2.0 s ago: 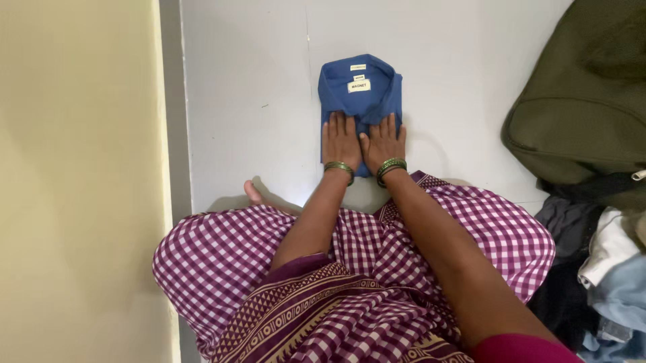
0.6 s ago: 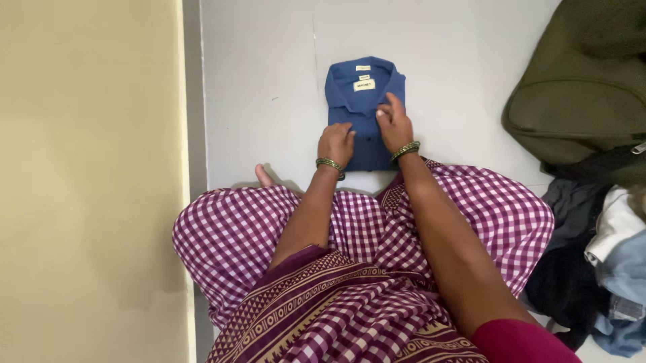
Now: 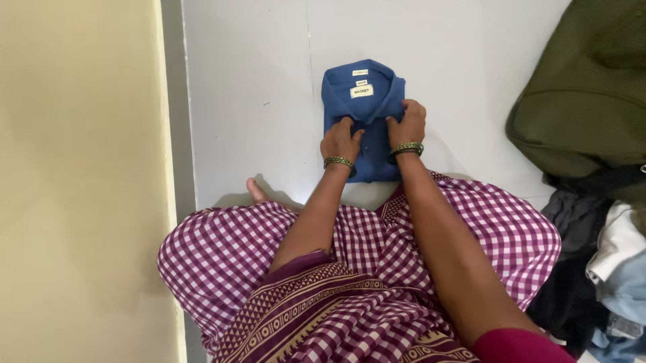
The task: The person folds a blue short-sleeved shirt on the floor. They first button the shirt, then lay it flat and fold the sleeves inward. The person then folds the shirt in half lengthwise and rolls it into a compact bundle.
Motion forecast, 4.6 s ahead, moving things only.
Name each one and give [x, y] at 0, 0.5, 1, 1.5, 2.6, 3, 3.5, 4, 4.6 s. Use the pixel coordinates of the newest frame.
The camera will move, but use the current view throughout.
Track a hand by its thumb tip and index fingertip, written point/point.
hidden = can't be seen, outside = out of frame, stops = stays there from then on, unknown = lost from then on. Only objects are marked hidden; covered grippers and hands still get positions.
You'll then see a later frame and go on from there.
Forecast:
left hand: [362, 132]/[350, 124] [361, 132]/[353, 122] [344, 132]/[341, 126] [339, 179]/[327, 167] [327, 153]/[322, 153] [344, 148]/[346, 145] [351, 137]/[344, 121] [350, 135]/[334, 115] [331, 136]/[312, 122]
right hand: [390, 117]/[400, 106] [387, 120]/[398, 114] [399, 136]/[400, 127] [384, 151]/[380, 135] [403, 138]/[403, 132] [375, 145]/[371, 134] [363, 132]/[371, 127] [362, 132]/[373, 124] [391, 132]/[408, 119]

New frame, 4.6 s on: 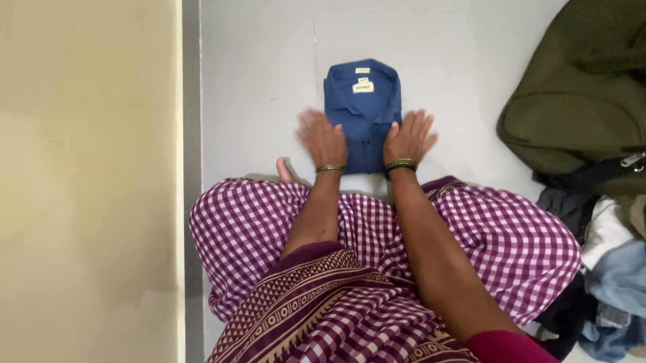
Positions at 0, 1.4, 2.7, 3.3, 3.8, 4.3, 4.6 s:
left hand: [338, 128]/[320, 114] [352, 135]/[353, 124] [351, 130]/[351, 109] [348, 130]/[357, 114] [354, 132]/[360, 115] [356, 130]/[362, 110] [352, 132]/[363, 110]
right hand: [395, 126]/[410, 114] [381, 130]/[380, 124] [368, 119]/[379, 120] [363, 114]/[362, 105] [365, 118]/[357, 104] [366, 116]/[371, 102] [370, 112]/[380, 102]

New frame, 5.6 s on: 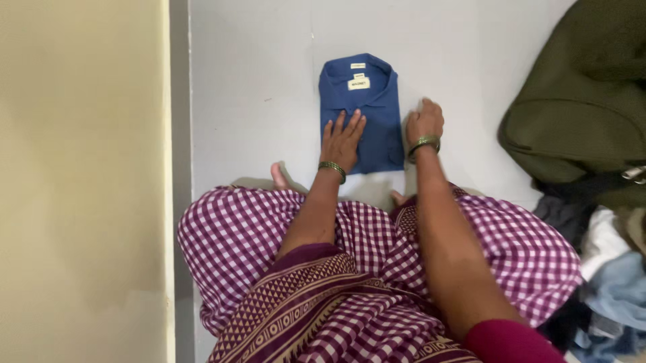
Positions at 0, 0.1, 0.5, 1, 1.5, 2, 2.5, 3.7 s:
left hand: [353, 138]/[364, 117] [353, 139]/[365, 118] [361, 147]/[361, 134] [357, 130]/[347, 114] [333, 116]/[311, 98] [352, 136]/[338, 126] [353, 140]/[346, 115] [351, 146]/[348, 119]
right hand: [409, 112]/[418, 97] [398, 123]/[406, 110] [363, 145]/[376, 119] [359, 143]/[374, 118] [356, 144]/[374, 120] [367, 141]/[372, 124] [359, 135]/[370, 115] [366, 137]/[368, 122]

